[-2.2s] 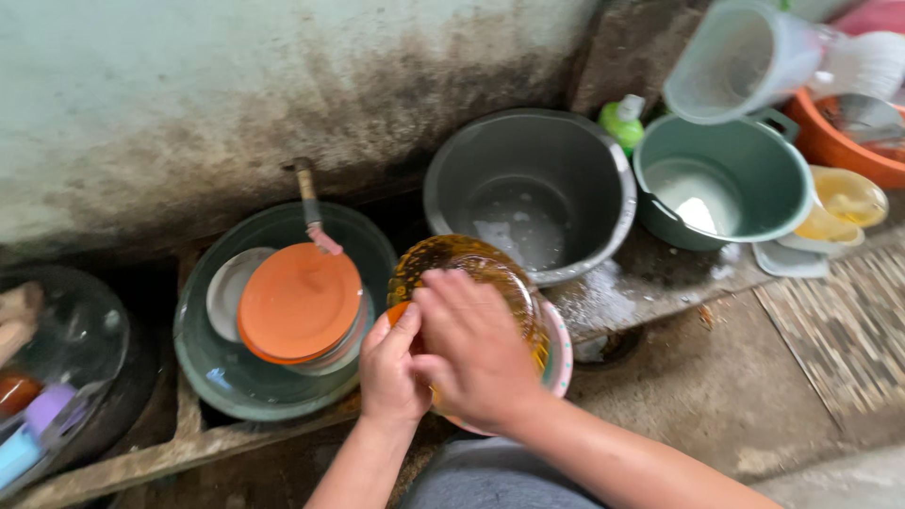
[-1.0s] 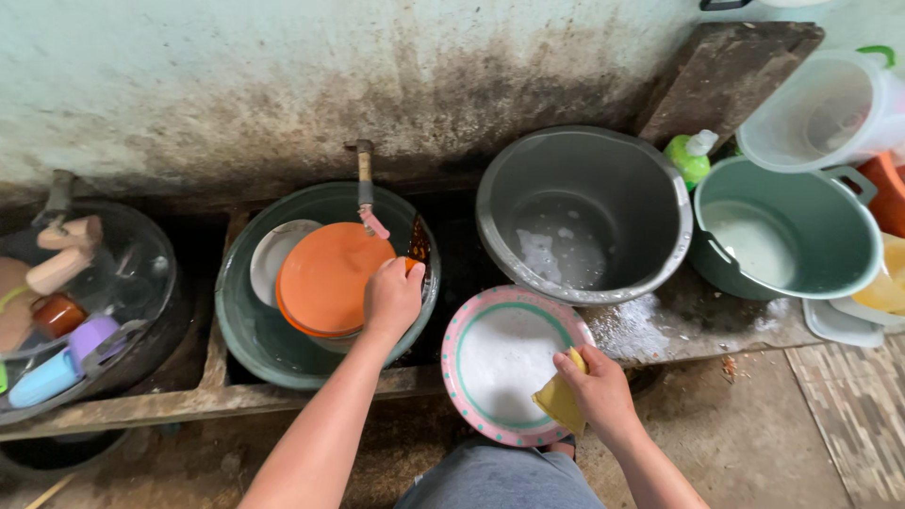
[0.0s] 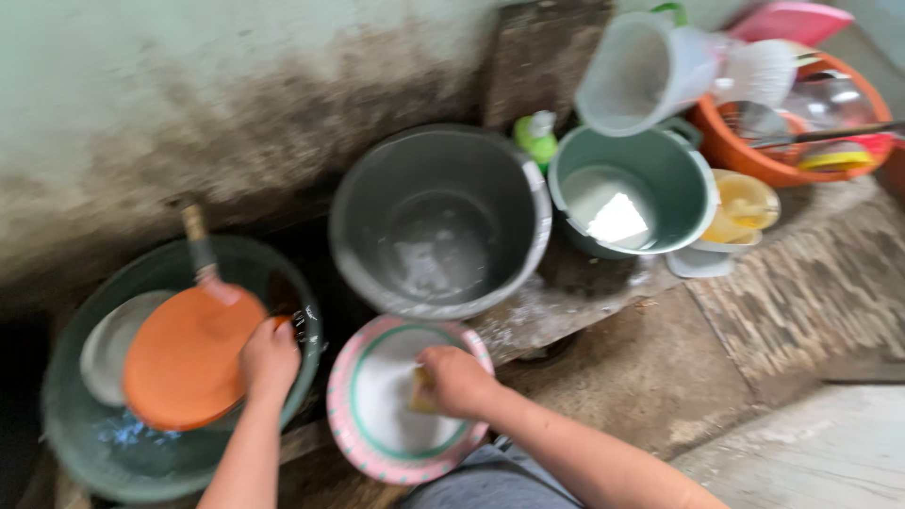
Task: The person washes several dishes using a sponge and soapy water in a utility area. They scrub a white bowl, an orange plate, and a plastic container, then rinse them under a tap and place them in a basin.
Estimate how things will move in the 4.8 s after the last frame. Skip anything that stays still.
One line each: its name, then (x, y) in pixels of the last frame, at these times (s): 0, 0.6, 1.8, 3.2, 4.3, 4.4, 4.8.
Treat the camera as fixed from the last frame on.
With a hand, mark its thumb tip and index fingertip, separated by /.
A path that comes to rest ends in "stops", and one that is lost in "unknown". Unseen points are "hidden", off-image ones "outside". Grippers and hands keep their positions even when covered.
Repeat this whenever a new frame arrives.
amber glass bowl: (284, 301) (305, 311) stops
yellow sponge: (424, 389) (448, 374) stops
clear plastic pail with green handle: (643, 73) (643, 73) (643, 73) (787, 62) outside outside outside
left hand: (286, 324)/(283, 328) (369, 360)/(340, 333) (448, 347)/(428, 317) (431, 358)/(412, 331) (434, 359)/(412, 332) stops
right hand: (417, 384)/(422, 358) (655, 243)/(643, 252) (692, 149)/(700, 151) (862, 104)/(873, 108) outside outside outside

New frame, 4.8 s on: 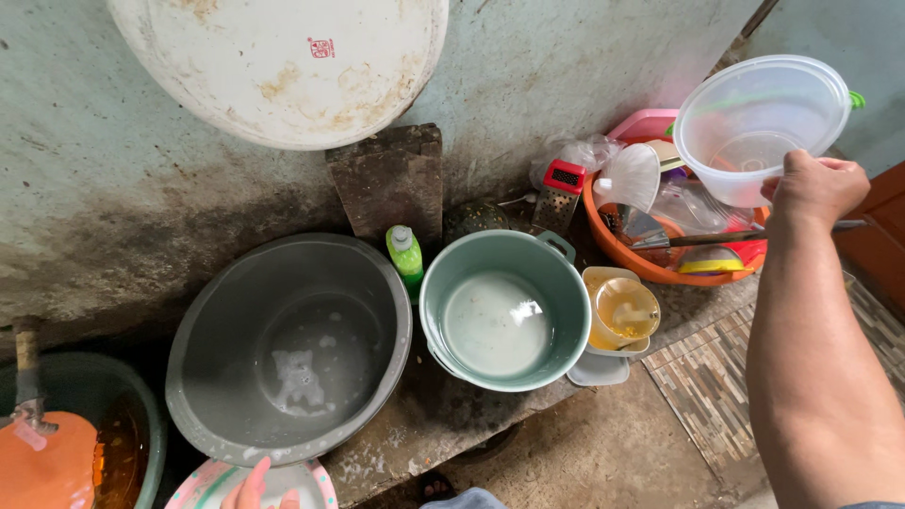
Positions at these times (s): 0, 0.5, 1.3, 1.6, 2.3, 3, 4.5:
clear plastic pail with green handle: (759, 129) (743, 142) (733, 163) (678, 172) stops
light green bucket with handles: (505, 310) (505, 310) (505, 310) (505, 310) (504, 300) (534, 308) outside
left hand: (292, 489)/(263, 456) (295, 487)/(263, 454) (295, 488)/(261, 451) (295, 487)/(255, 451) (282, 504)/(234, 471) (266, 502)/(239, 469) outside
right hand: (796, 151)/(812, 153) (789, 157)/(790, 166) (757, 197)/(747, 216) (748, 213)/(734, 230) (526, 362)/(518, 357) (558, 387)/(560, 370) (119, 454)/(125, 434)

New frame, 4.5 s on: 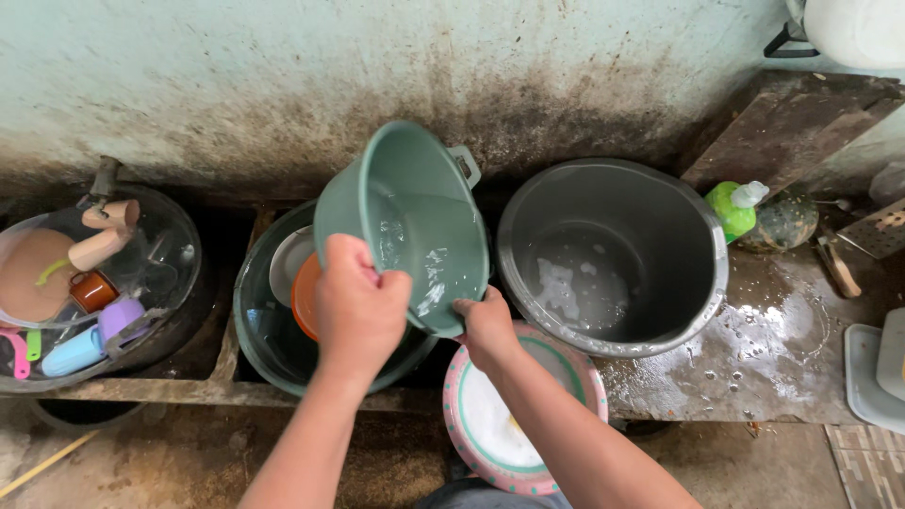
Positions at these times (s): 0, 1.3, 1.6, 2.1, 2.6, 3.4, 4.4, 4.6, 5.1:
light green bucket with handles: (406, 229) (462, 191) (635, 271) (883, 364) (849, 358) stops
large gray plastic basin: (612, 257) (612, 257) (612, 257) (612, 257) (612, 257) (628, 258) (573, 193) (496, 219) (541, 205)
left hand: (389, 268)/(367, 265) (478, 301)/(450, 287) (537, 390)/(516, 372) (545, 377)/(536, 360) (555, 335)/(548, 323) (560, 311)/(533, 304) (561, 261)/(556, 254) (529, 240)/(520, 235) (522, 284)/(512, 273)
right hand: (455, 297)/(454, 283) (500, 299)/(497, 280) (707, 378)/(712, 361) (893, 465)/(903, 461) (860, 453)/(838, 469) (677, 327)/(678, 325) (602, 334)/(615, 332) (592, 335)/(593, 333) (617, 339)/(638, 307)

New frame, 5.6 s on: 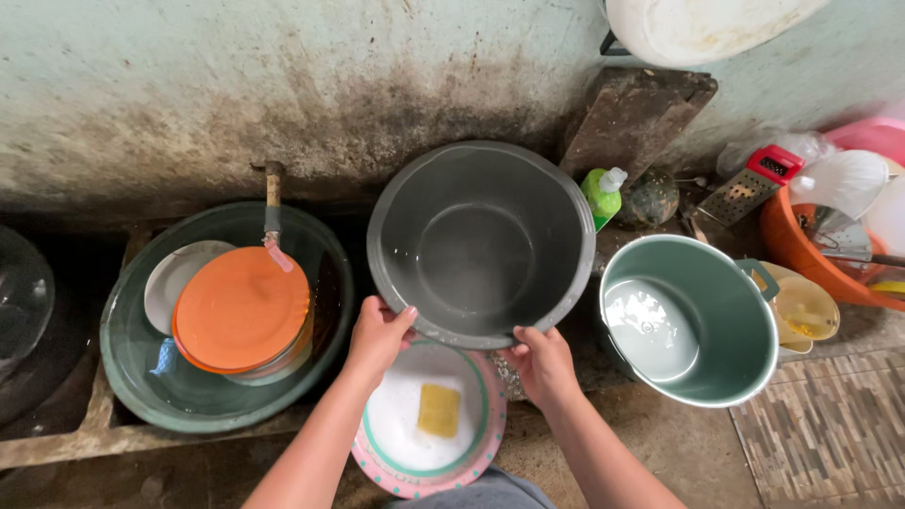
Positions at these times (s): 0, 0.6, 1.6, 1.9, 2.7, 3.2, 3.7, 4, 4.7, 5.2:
chopper blade with cream shaft: (784, 313) (784, 313) (784, 313) (784, 313) (784, 313) (784, 313) (802, 313) (830, 305) (647, 287) (429, 349)
left hand: (412, 310)/(399, 307) (384, 370)/(369, 352) (479, 355)/(479, 334) (555, 336)/(551, 319) (633, 330)/(625, 317) (630, 328)/(621, 316) (629, 332)/(620, 321) (631, 332)/(622, 321) (647, 334)/(640, 309) (445, 363)/(443, 354)
right hand: (519, 328)/(520, 325) (497, 387)/(502, 381) (598, 310)/(592, 310) (731, 303)/(718, 302) outside (848, 334)/(843, 323) (843, 314)/(839, 317) (861, 308)/(868, 309) (672, 321)/(675, 313) (449, 396)/(454, 379)

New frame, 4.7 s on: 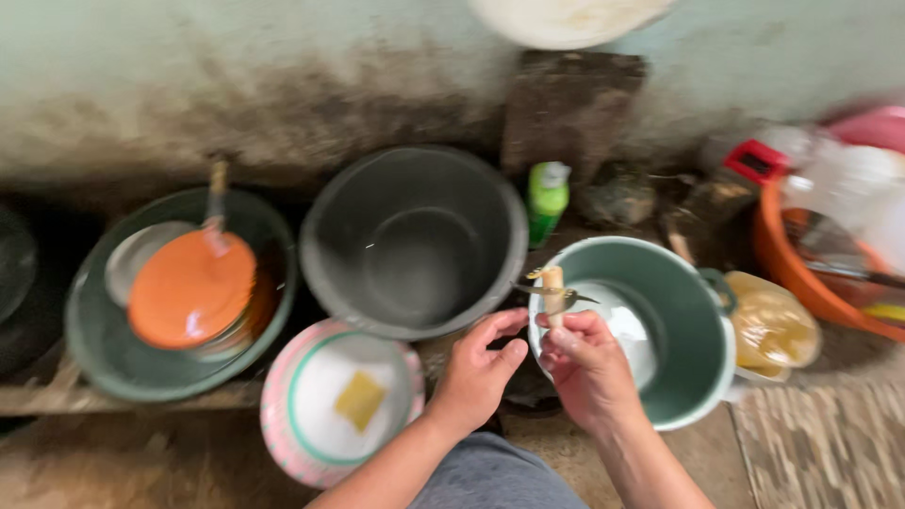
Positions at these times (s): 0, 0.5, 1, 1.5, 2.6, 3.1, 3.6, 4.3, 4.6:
yellow sponge: (359, 400) (356, 395) (353, 390) (341, 366) (342, 374) (336, 376) (344, 373) stops
chopper blade with cream shaft: (554, 294) (326, 343) (304, 372) (318, 382) (322, 363) (315, 373) (322, 367) stops
left hand: (523, 344)/(526, 316) (328, 357)/(335, 348) (300, 394)/(307, 382) (301, 402)/(307, 387) (316, 383)/(318, 361) (313, 390)/(315, 368) (318, 388)/(320, 367) (312, 386)/(314, 363) (313, 384)/(314, 363)
right hand: (560, 331)/(569, 323) (332, 390)/(341, 374) (365, 414)/(351, 378) (351, 348)/(337, 341) (343, 356)/(334, 355) (337, 356)/(331, 363) (342, 353)/(339, 361) (342, 351)/(335, 355) (341, 354)/(335, 354)

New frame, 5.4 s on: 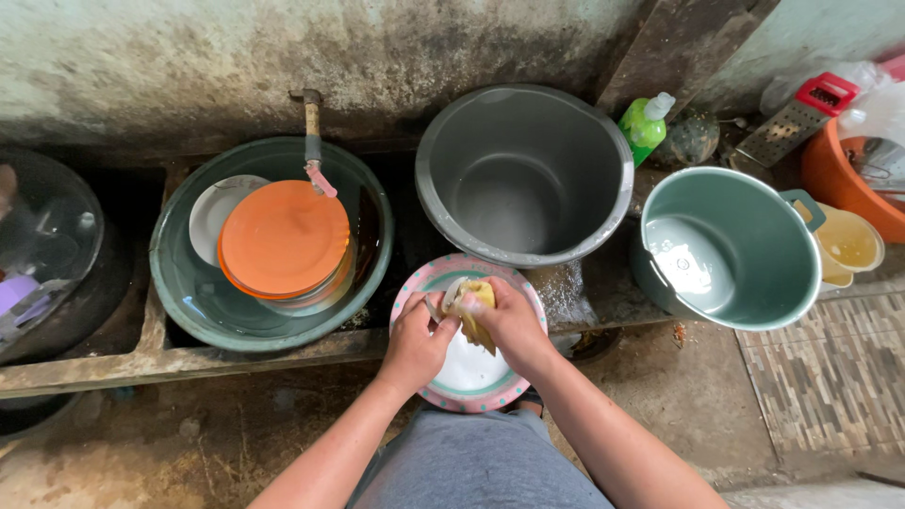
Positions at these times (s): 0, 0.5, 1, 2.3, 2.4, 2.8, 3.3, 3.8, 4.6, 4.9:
yellow sponge: (478, 312) (479, 312) (481, 319) (490, 312) (502, 304) (499, 304) (480, 304) (485, 306) (501, 281) (477, 304)
chopper blade with cream shaft: (451, 301) (449, 301) (451, 299) (461, 301) (469, 298) (470, 304) (457, 309) (461, 305) (441, 285) (449, 312)
left hand: (457, 320)/(454, 301) (464, 318)/(449, 295) (463, 313)/(444, 296) (473, 326)/(454, 291) (457, 324)/(453, 292) (458, 318)/(456, 308) (451, 317)/(456, 315) (450, 314)/(455, 316) (430, 297)/(448, 304) (440, 312)/(457, 324)
right hand: (473, 292)/(466, 294) (475, 296)/(465, 293) (472, 299)/(461, 302) (489, 292)/(476, 293) (501, 285)/(488, 288) (499, 284)/(486, 290) (474, 301)/(473, 283) (481, 285)/(489, 288) (521, 275)/(503, 255) (478, 306)/(479, 281)

